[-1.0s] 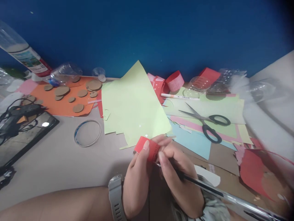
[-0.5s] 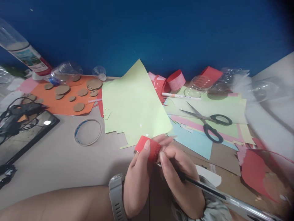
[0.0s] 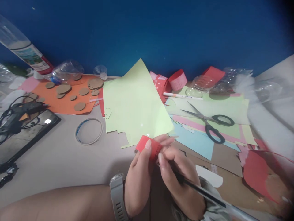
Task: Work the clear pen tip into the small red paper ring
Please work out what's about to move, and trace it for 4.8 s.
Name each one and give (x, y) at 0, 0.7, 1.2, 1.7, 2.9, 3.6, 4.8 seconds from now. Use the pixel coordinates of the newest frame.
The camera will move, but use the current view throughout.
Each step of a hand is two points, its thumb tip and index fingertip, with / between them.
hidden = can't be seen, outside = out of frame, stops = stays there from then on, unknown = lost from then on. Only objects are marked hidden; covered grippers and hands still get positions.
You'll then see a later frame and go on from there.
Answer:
clear pen with black grip: (207, 195) (217, 190) (233, 180) (230, 198) (235, 186) (233, 188) (231, 187)
left hand: (151, 138)/(171, 136) (151, 135)/(172, 138) (157, 138)/(171, 140) (154, 137)/(171, 140) (158, 135)/(175, 153) (160, 138)/(163, 133) (156, 139)/(167, 143)
right hand: (158, 154)/(165, 172) (163, 149)/(168, 173) (185, 140)/(171, 158) (168, 149)/(174, 174) (191, 144)/(174, 164) (177, 135)/(167, 152) (173, 134)/(169, 153)

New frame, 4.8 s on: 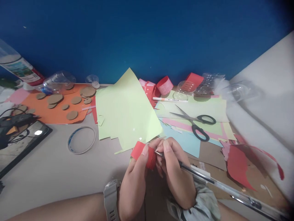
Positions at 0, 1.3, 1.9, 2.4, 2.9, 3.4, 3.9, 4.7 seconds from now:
clear pen with black grip: (210, 180) (205, 181) (205, 183) (205, 179) (202, 188) (206, 183) (202, 185) (203, 184)
left hand: (147, 142)/(159, 145) (147, 142)/(159, 150) (147, 142)/(159, 142) (147, 142)/(161, 146) (145, 138)/(157, 135) (147, 140)/(156, 137) (147, 140)/(157, 140) (147, 140)/(157, 140)
right hand: (160, 136)/(159, 155) (160, 142)/(159, 159) (162, 141)/(158, 159) (160, 140)/(159, 158) (152, 143)/(158, 158) (157, 139)/(159, 156) (156, 142)/(158, 159) (158, 145)/(158, 162)

